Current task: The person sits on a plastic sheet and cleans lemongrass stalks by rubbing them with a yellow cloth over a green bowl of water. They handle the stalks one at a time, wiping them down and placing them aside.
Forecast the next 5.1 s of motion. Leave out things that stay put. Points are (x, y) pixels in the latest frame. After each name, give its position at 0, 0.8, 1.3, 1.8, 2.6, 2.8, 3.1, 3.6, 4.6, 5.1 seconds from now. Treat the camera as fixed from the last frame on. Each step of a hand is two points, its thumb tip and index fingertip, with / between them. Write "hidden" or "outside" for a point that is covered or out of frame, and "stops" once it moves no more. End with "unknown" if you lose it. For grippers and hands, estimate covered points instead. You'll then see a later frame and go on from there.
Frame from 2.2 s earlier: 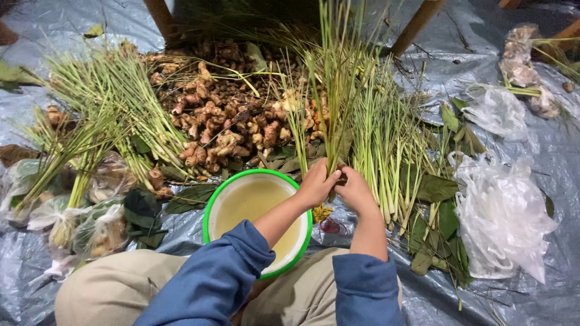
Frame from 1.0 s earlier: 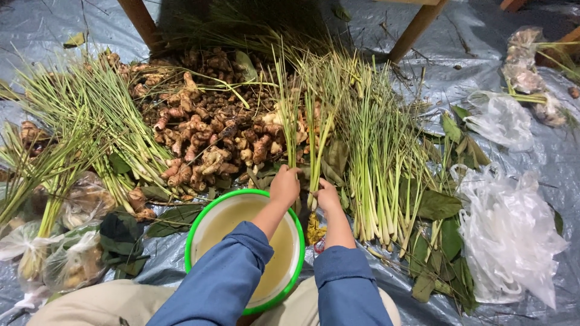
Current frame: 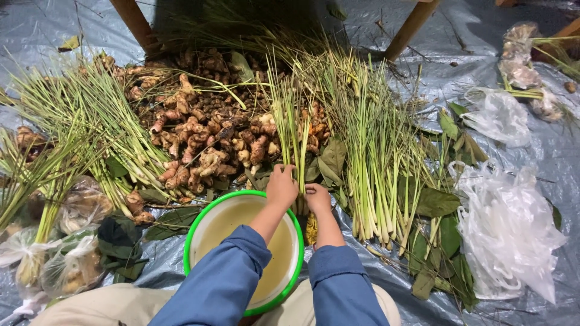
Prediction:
small bunch of lemongrass stalks: (301, 149) (302, 166) stops
single lemongrass stalk: hidden hidden hidden hidden (359, 193) (343, 189) (294, 187) (258, 201) (253, 188) (253, 181)
yellow cloth: (311, 231) (311, 231) (311, 231) (311, 231) (311, 231) (311, 231) (311, 231) (314, 232) (269, 264) (272, 260)
left hand: (294, 182)/(294, 170) (330, 279)/(337, 264) (318, 278)/(328, 269) (313, 270)/(323, 262) (300, 284)/(300, 262) (288, 285)/(295, 277) (278, 292)/(284, 280) (236, 311)/(247, 299) (245, 284)/(260, 277) (242, 277)/(254, 272)
right hand: (305, 196)/(304, 188) (394, 174)/(396, 166) (390, 215)/(388, 213) (381, 215)/(383, 215) (319, 249)/(323, 242) (301, 254)/(307, 249) (320, 240)/(313, 243) (319, 258)/(323, 249) (277, 268)/(278, 252) (286, 245)/(276, 236)

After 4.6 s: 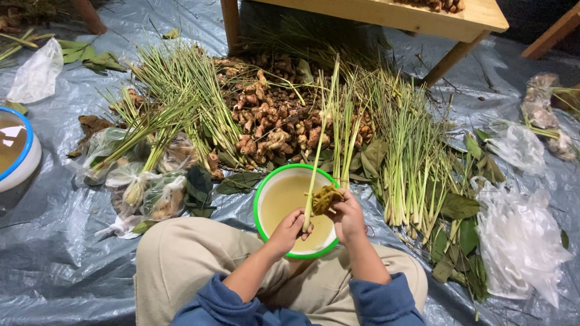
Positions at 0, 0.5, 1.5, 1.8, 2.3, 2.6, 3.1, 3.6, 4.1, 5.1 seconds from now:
single lemongrass stalk: (320, 145) (319, 142) (318, 151) (331, 159) (319, 160) (327, 160) (330, 168) stops
yellow cloth: (325, 200) (325, 201) (313, 214) (305, 222) (295, 220) (300, 221) (300, 226) (297, 227) (306, 224) (310, 214)
left hand: (302, 216)/(313, 213) (299, 212)/(308, 211) (300, 223)/(310, 220) (296, 229)/(304, 233) (295, 225)/(300, 228) (298, 226)/(302, 228) (297, 230)/(299, 234) (295, 228)/(297, 235) (305, 230)/(303, 237) (298, 229)/(303, 240)
right hand: (331, 204)/(333, 193) (338, 191)/(330, 186) (324, 220)/(323, 226) (304, 220)/(313, 210) (296, 217)/(293, 218) (298, 218)/(300, 209) (311, 210)/(300, 209) (301, 221)/(296, 225) (314, 215)/(305, 223) (313, 211)/(310, 206)

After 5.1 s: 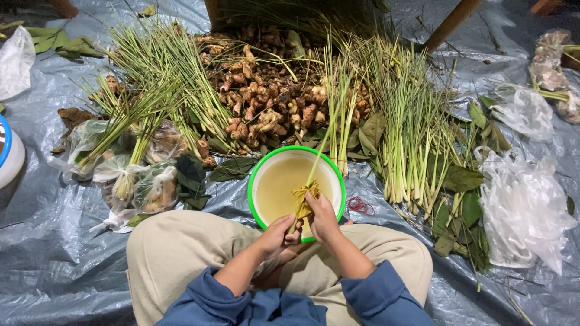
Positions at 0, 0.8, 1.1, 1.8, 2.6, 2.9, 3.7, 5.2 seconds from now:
single lemongrass stalk: (320, 151) (323, 154) (326, 157) (334, 162) (327, 157) (326, 158) (338, 168) (314, 175)
yellow cloth: (305, 197) (297, 205) (303, 202) (315, 192) (300, 201) (302, 201) (322, 190) (301, 206)
left hand: (294, 213)/(299, 225) (295, 209)/(295, 230) (298, 213)/(299, 230) (301, 219)/(301, 234) (292, 214)/(298, 225) (296, 214)/(299, 226) (306, 225)/(306, 239) (302, 219)/(301, 229)
right hand: (308, 194)/(304, 189) (301, 198)/(298, 207) (308, 193)/(300, 199) (321, 184)/(314, 186) (303, 193)/(299, 201) (306, 193)/(301, 201) (331, 186)/(324, 186) (304, 196)/(301, 207)

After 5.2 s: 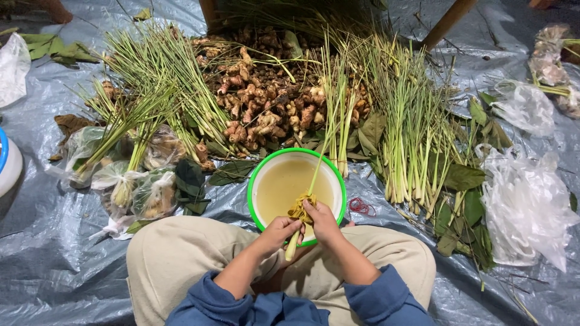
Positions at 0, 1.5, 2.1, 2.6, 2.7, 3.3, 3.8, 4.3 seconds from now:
single lemongrass stalk: (314, 177) (305, 206) (306, 213) (311, 215) (310, 216) (310, 221) stops
yellow cloth: (302, 208) (300, 209) (310, 202) (320, 196) (321, 196) (325, 195) (330, 191) (339, 187)
left hand: (303, 221)/(302, 232) (298, 218)/(298, 227) (302, 223)/(303, 232) (303, 228)/(304, 237) (304, 230)/(304, 238) (307, 234)/(301, 244) (308, 236)/(301, 247) (304, 237)/(298, 250)
right hand: (305, 198)/(302, 210) (301, 200)/(298, 209) (312, 195)/(306, 198) (324, 189)/(318, 191) (326, 188)/(320, 189) (327, 187)/(323, 187) (335, 184)/(329, 186) (343, 181)/(339, 181)

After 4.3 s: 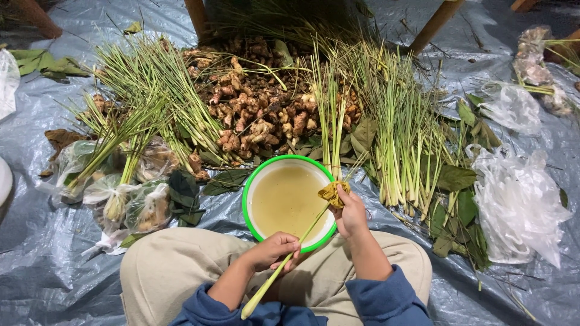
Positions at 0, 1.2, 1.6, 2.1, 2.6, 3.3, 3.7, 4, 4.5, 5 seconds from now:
single lemongrass stalk: (309, 230) (320, 235) (322, 236) (325, 237) (335, 235) (328, 238) (306, 217) (301, 194) (297, 192) (302, 196)
yellow cloth: (333, 193) (369, 183) (374, 182) (381, 181) (394, 182) (428, 189) (428, 186) (358, 185) (287, 218) (294, 219)
left hand: (301, 244)/(295, 258) (306, 254)/(299, 268) (306, 256)/(299, 270) (307, 259)/(300, 273) (303, 271)/(300, 285) (302, 261)/(302, 277) (297, 240)/(304, 251) (293, 231)/(301, 242) (288, 225)/(295, 239) (295, 226)/(293, 246)
right hand: (338, 187)/(334, 187) (374, 175)/(380, 182) (382, 174)/(377, 175) (389, 174)/(384, 175) (405, 176)/(398, 177) (449, 194)/(430, 187) (450, 201)/(430, 183) (379, 188)/(363, 173) (291, 215)/(290, 224) (293, 210)/(291, 221)

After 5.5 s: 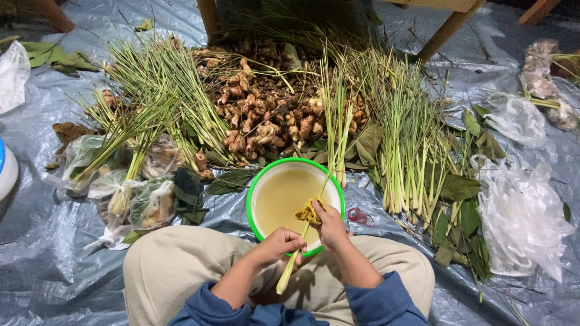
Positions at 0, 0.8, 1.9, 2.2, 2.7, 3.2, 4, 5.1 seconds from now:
single lemongrass stalk: (314, 210) (319, 217) (308, 195) (307, 198) (311, 206) (314, 215) (317, 220) (323, 214)
yellow cloth: (311, 211) (324, 202) (296, 221) (298, 221) (306, 217) (315, 211) (323, 204) (329, 197)
left hand: (307, 242)/(306, 252) (308, 249)/(310, 260) (291, 227)/(294, 242) (293, 228)/(296, 245) (300, 236)/(302, 252) (303, 243)/(303, 261) (305, 250)/(303, 266) (306, 245)/(305, 261)
right hand: (313, 200)/(308, 205) (328, 193)/(322, 193) (294, 219)/(290, 220) (294, 219)/(292, 224) (303, 210)/(308, 220) (313, 203)/(310, 207) (323, 197)/(319, 199) (332, 190)/(327, 193)

